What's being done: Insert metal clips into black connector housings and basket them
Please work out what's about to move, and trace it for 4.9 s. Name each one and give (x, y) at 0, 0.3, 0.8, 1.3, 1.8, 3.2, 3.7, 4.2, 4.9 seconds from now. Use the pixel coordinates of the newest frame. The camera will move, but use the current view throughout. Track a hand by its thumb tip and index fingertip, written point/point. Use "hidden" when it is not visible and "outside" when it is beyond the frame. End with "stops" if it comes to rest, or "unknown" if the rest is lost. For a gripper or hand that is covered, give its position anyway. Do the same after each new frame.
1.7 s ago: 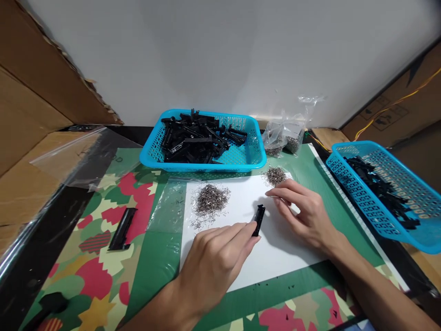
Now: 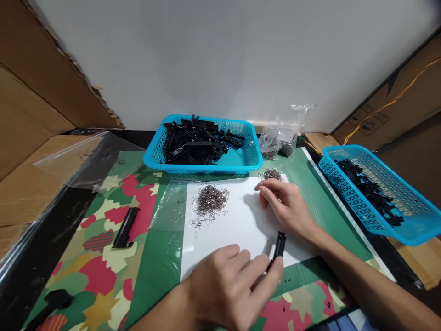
black connector housing: (278, 249) (290, 273) (259, 226) (218, 191) (235, 199) (237, 201) (237, 204) (243, 201) (245, 204)
thin metal pin tool: (254, 200) (244, 203) (229, 208) (245, 193) (253, 210) (267, 236) (275, 234) (270, 228) hidden
left hand: (273, 278)/(280, 261) (278, 316)/(290, 302) (257, 260)/(271, 253) (231, 210)/(231, 207) (238, 217)/(245, 218) (244, 218)/(231, 195) (250, 227)/(236, 202) (239, 211)/(245, 207) (235, 215)/(233, 209)
right hand: (260, 188)/(256, 195) (229, 207)/(228, 211) (228, 215)/(227, 217) (244, 200)/(245, 194) (244, 220)/(245, 209) (254, 218)/(246, 224) (253, 222)/(244, 225) (253, 215)/(240, 208) (257, 205)/(248, 188)

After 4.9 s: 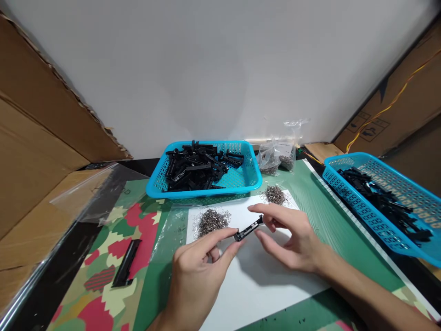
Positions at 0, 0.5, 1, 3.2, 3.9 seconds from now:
black connector housing: (249, 229) (253, 238) (251, 244) (360, 165) hidden
left hand: (239, 242)/(236, 235) (244, 246)/(244, 249) (244, 248)/(244, 258) (227, 228)/(234, 220) (221, 240)/(232, 252)
right hand: (261, 231)/(249, 213) (266, 216)/(252, 219) (253, 227)/(252, 237) (349, 157)/(349, 165) (221, 162)/(223, 153)

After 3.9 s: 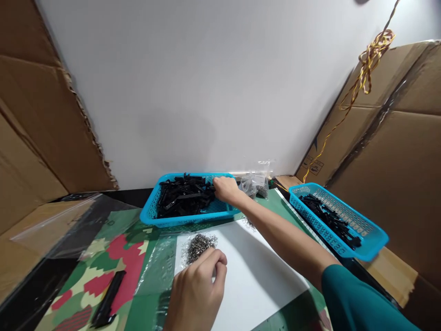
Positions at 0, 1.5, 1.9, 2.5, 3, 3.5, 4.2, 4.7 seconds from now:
black connector housing: hidden (224, 243) (226, 237) (229, 241) (231, 246) (233, 247) (241, 258) (239, 262)
thin metal pin tool: hidden hidden hidden hidden (269, 222) (259, 235) (262, 229) (258, 245)
left hand: (215, 261)/(223, 273) (225, 248)/(225, 233) (231, 254)/(234, 244) (236, 252)/(237, 260) (239, 259)/(240, 265) (241, 262)/(244, 269) (239, 263)/(241, 247) (244, 265)/(242, 254)
right hand: (212, 194)/(214, 186) (260, 220)/(263, 225) (266, 229)/(268, 232) (265, 231)/(266, 234) (256, 246)/(256, 244) (245, 258)/(243, 257) (250, 244)/(253, 247) (251, 253)/(252, 258)

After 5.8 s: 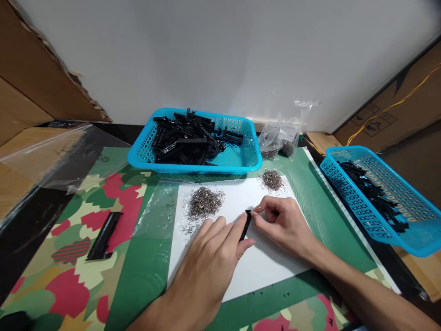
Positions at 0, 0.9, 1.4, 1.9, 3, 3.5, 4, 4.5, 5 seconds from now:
black connector housing: (245, 226) (244, 226) (245, 224) (246, 224) (243, 218) (245, 222) (246, 223) (264, 243) (282, 296)
left hand: (248, 237)/(249, 214) (249, 236)/(248, 215) (248, 236)/(249, 216) (249, 236)/(250, 216) (243, 226)/(248, 212) (245, 233)/(250, 214) (245, 234)/(249, 214) (260, 256)/(271, 233) (280, 315)/(291, 308)
right hand: (257, 217)/(257, 222) (255, 215)/(253, 218) (269, 201)/(258, 205) (273, 194)/(263, 196) (251, 210)/(254, 217) (251, 202)/(256, 208) (249, 207)/(253, 214) (263, 179)/(265, 210) (220, 217)/(216, 221)

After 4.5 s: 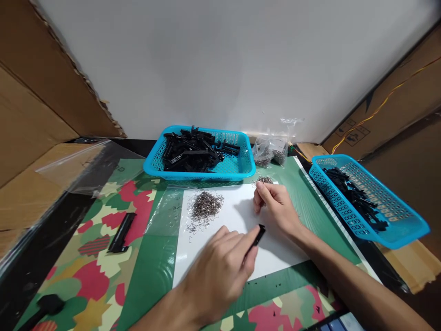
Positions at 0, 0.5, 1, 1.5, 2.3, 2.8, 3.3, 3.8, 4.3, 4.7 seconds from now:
black connector housing: (257, 237) (274, 283) (269, 266) (208, 197) (209, 196) (212, 196) (223, 199) (224, 199) (226, 202) (227, 203)
thin metal pin tool: hidden (222, 219) (225, 221) (227, 224) (233, 205) (229, 212) (233, 214) (237, 216) (242, 219) (238, 233)
left hand: (254, 248)/(264, 230) (272, 299)/(281, 294) (263, 285)/(280, 277) (210, 208)/(217, 206) (210, 207)/(217, 209) (219, 210)/(225, 205) (232, 214)/(235, 212) (229, 215)/(234, 216) (227, 212)/(224, 233) (230, 212)/(226, 234)
right hand: (255, 183)/(258, 210) (220, 218)/(217, 222) (234, 221)/(229, 228) (229, 224)/(228, 228) (235, 207)/(231, 208) (233, 215)/(230, 218) (232, 208)/(231, 208) (230, 209)/(231, 211) (238, 214)/(231, 217) (240, 223)/(230, 220)

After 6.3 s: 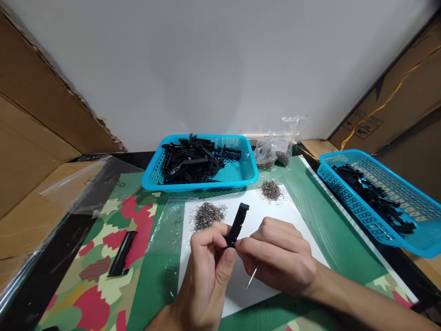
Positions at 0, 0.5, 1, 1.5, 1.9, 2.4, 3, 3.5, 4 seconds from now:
black connector housing: (237, 225) (238, 229) (237, 222) (244, 219) (246, 225) (250, 229) (251, 233) (252, 235) (250, 223)
thin metal pin tool: (252, 277) (255, 284) (256, 256) (255, 241) (260, 252) (260, 257) (265, 259) (273, 265) (272, 225)
left hand: (224, 253)/(226, 250) (227, 254)/(224, 260) (223, 236)/(217, 245) (241, 242)/(231, 222) (221, 234)/(232, 220) (224, 235)/(236, 221) (225, 238)/(235, 227) (226, 239)/(238, 231) (229, 231)/(233, 224)
right hand: (245, 249)/(237, 257) (247, 255)/(234, 254) (240, 246)/(236, 237) (259, 222)/(246, 228) (255, 227)/(245, 233) (253, 232)/(244, 241) (251, 238)/(241, 244) (248, 247)/(240, 247) (259, 225)/(243, 214)

